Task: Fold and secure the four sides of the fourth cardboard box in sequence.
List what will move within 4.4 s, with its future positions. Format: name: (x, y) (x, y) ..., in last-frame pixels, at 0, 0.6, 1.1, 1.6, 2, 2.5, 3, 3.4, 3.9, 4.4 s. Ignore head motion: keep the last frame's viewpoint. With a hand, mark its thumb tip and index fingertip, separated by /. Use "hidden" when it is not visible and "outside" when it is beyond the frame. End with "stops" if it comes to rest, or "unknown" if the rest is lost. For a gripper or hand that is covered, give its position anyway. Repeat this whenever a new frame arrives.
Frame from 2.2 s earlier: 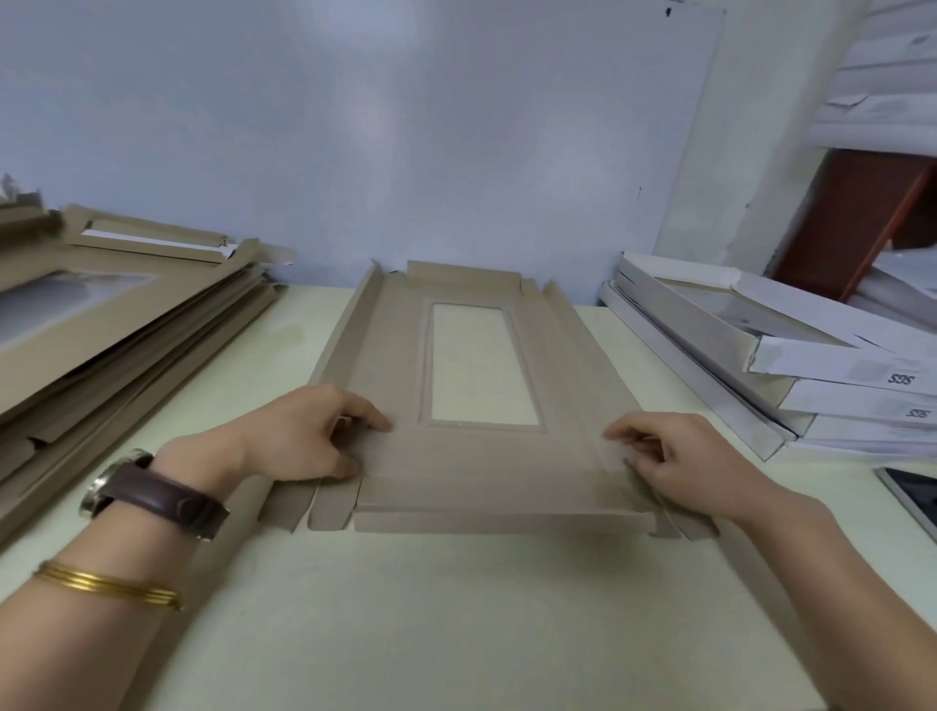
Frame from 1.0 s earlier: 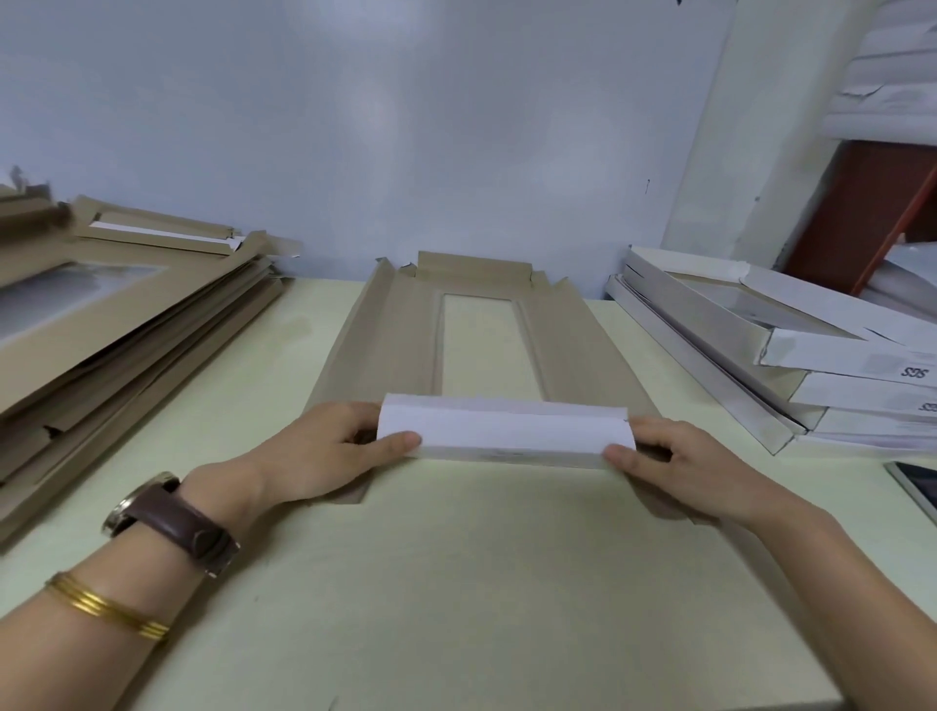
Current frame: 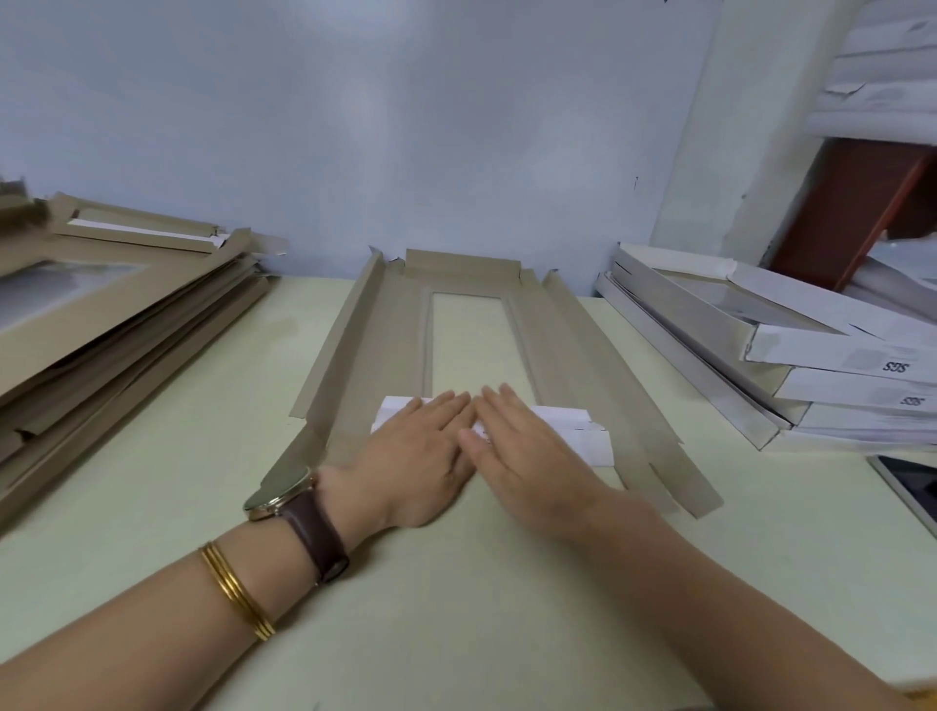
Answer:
left hand: (479, 440)/(485, 389) (475, 458)/(469, 401) (453, 457)/(416, 397) (411, 430)/(387, 434) (411, 428)/(393, 372) (426, 376)/(417, 404) (499, 545)/(490, 432) (499, 542)/(494, 445) (461, 552)/(447, 438) (433, 556)/(459, 457)
right hand: (466, 433)/(475, 391) (451, 454)/(471, 406) (551, 457)/(573, 412) (570, 445)/(571, 410) (586, 415)/(596, 441) (648, 383)/(610, 403) (502, 472)/(507, 456) (488, 527)/(494, 441) (564, 536)/(560, 443) (574, 545)/(548, 466)

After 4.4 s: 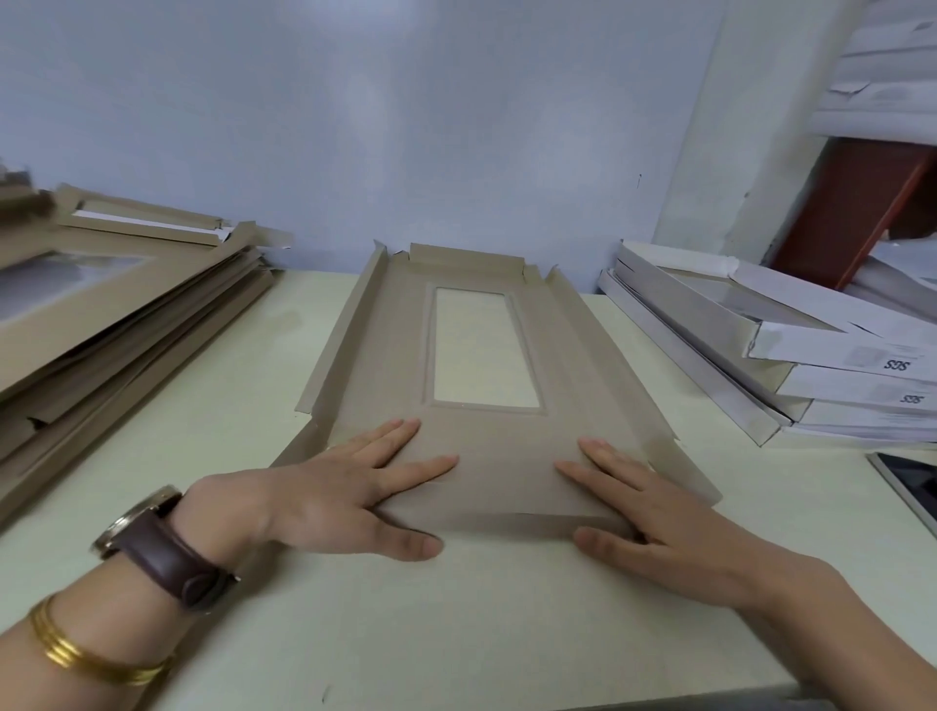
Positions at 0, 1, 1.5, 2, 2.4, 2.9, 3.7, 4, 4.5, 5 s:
left hand: (440, 545)/(464, 449) (412, 443)/(404, 427) (497, 474)/(516, 415) (469, 498)/(465, 423) (438, 491)/(416, 413) (410, 441)/(409, 394) (433, 448)/(430, 448) (410, 408)/(419, 415) (472, 431)/(479, 400) (491, 450)/(492, 395)
right hand: (578, 535)/(552, 458) (584, 461)/(585, 439) (468, 471)/(484, 403) (514, 497)/(518, 424) (568, 495)/(565, 427) (586, 485)/(584, 424) (591, 459)/(579, 466) (587, 424)/(594, 444) (493, 427)/(496, 396) (467, 442)/(487, 399)

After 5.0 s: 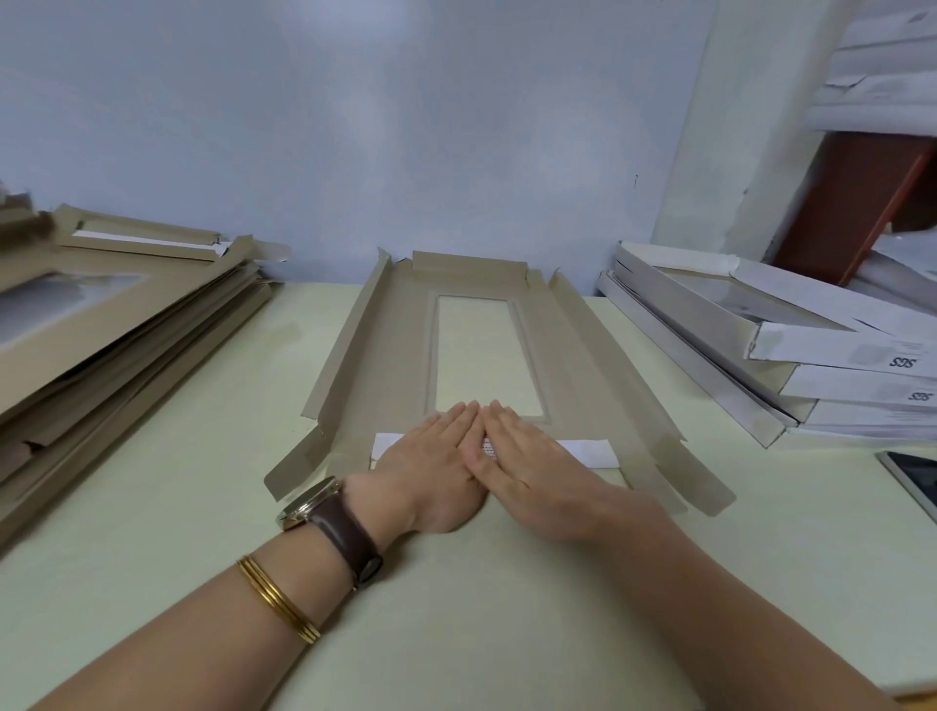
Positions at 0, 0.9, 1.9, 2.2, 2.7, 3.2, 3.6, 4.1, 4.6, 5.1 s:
brown and white cardboard box with window: (485, 372) (485, 371) (483, 367) (482, 371) (454, 384) (446, 387) (432, 397) (481, 436) (470, 412) (488, 378)
left hand: (491, 460)/(491, 404) (449, 452)/(398, 398) (424, 437)/(394, 422) (435, 409)/(404, 438) (455, 419)/(423, 455) (495, 496)/(426, 451) (399, 517)/(386, 429) (247, 519)/(351, 428) (435, 438)/(448, 409) (495, 486)/(472, 486)
right hand: (466, 453)/(486, 408) (549, 440)/(584, 412) (553, 421)/(545, 376) (541, 431)/(542, 389) (489, 444)/(507, 459) (517, 423)/(518, 425) (548, 416)/(535, 379) (584, 467)/(543, 378) (533, 455)/(552, 390) (475, 400)/(554, 424)

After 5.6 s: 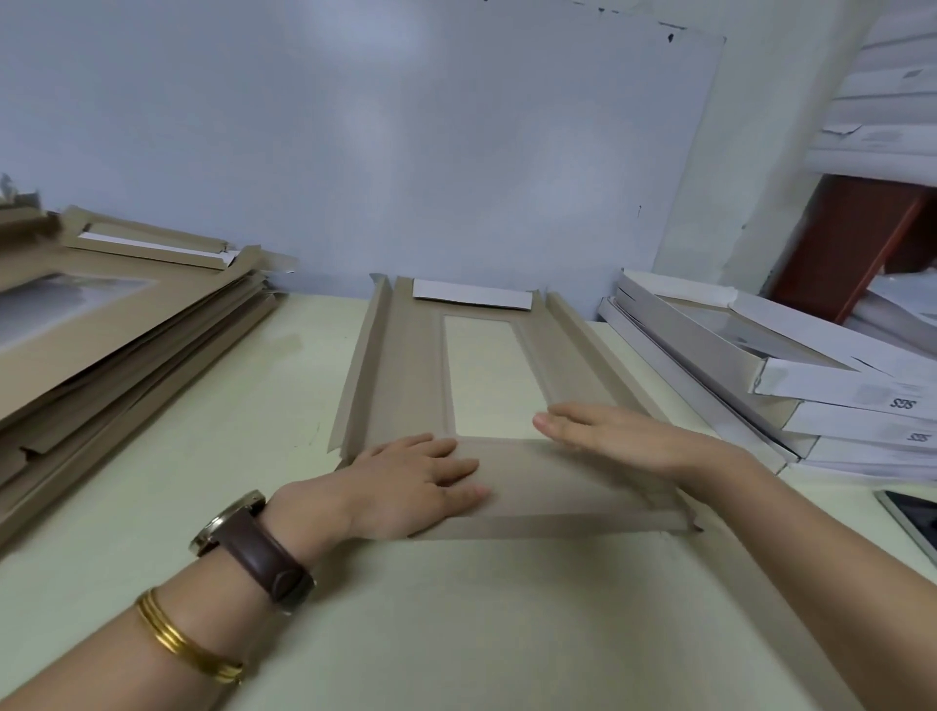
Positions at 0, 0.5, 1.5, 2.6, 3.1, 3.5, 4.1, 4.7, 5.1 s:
brown and white cardboard box with window: (493, 390) (497, 389) (499, 387) (503, 390) (504, 390) (502, 389) (509, 397) stops
left hand: (493, 488)/(491, 454) (436, 521)/(462, 468) (431, 442)/(449, 431) (476, 515)/(426, 437) (430, 443)/(409, 470) (435, 444)/(396, 375) (522, 545)/(526, 461) (495, 578)/(492, 474) (455, 545)/(470, 469)
right hand: (533, 417)/(542, 415) (637, 519)/(590, 485) (593, 470)/(562, 430) (576, 501)/(598, 446) (604, 466)/(608, 484) (625, 460)/(642, 433) (585, 550)/(555, 473) (590, 586)/(572, 476) (610, 570)/(590, 485)

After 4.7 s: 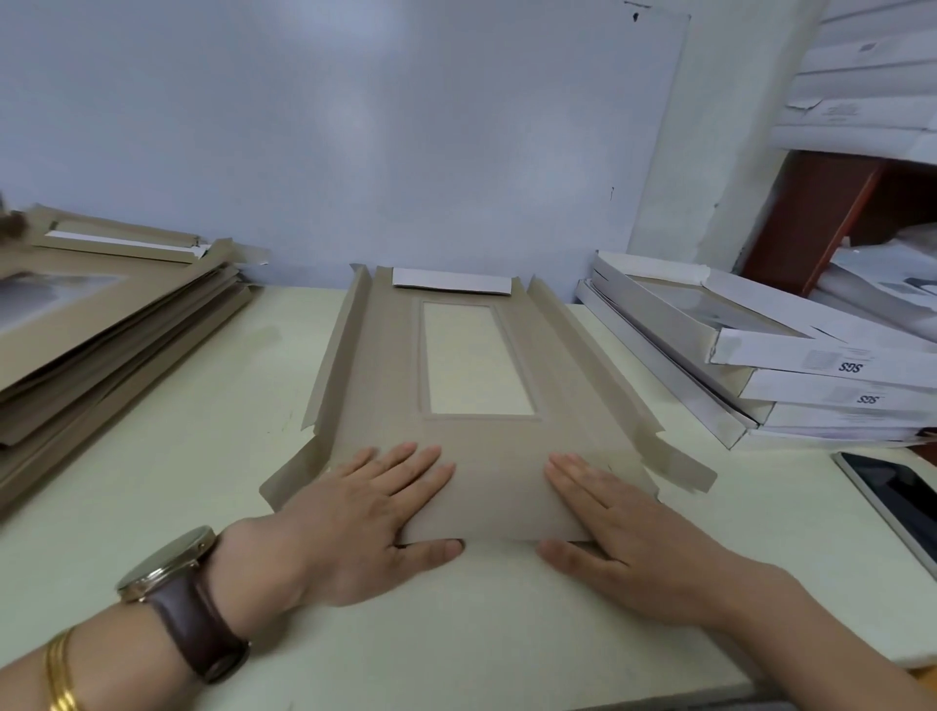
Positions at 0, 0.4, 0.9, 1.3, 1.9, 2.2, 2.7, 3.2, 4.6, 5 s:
left hand: (458, 544)/(460, 450) (422, 517)/(438, 445) (419, 457)/(416, 452) (401, 461)/(414, 422) (486, 508)/(484, 437) (459, 513)/(440, 433) (425, 477)/(418, 456) (435, 465)/(419, 474) (491, 485)/(454, 418) (484, 489)/(419, 415)
right hand: (549, 548)/(538, 449) (570, 533)/(556, 456) (579, 466)/(591, 484) (566, 467)/(556, 439) (467, 512)/(482, 439) (542, 519)/(545, 443) (588, 507)/(573, 443) (587, 480)/(578, 474) (496, 487)/(511, 428) (535, 494)/(562, 426)

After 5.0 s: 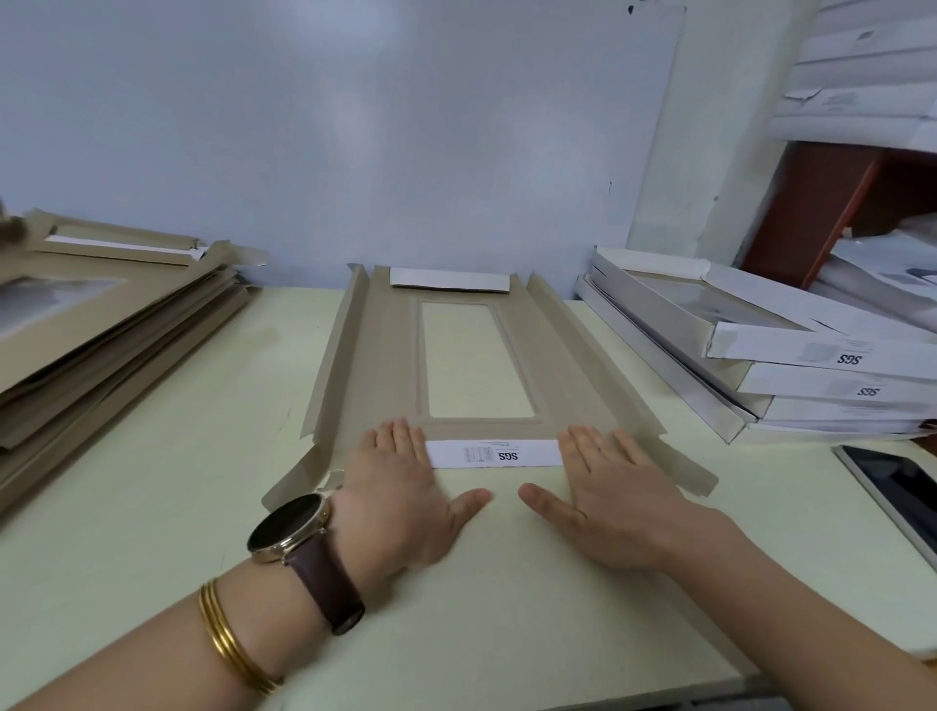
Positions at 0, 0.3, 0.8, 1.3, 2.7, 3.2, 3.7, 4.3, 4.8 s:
left hand: (480, 487)/(415, 414) (452, 470)/(398, 435) (419, 424)/(388, 459) (427, 482)/(418, 459) (406, 506)/(388, 455) (351, 504)/(390, 471) (369, 432)/(356, 461) (387, 497)/(370, 474) (382, 450)/(365, 447)
right hand: (531, 490)/(559, 423) (569, 475)/(594, 435) (608, 417)/(614, 457) (593, 469)/(605, 469) (612, 493)/(596, 464) (653, 508)/(602, 468) (628, 448)/(641, 472) (623, 444)/(653, 455) (589, 454)/(604, 455)

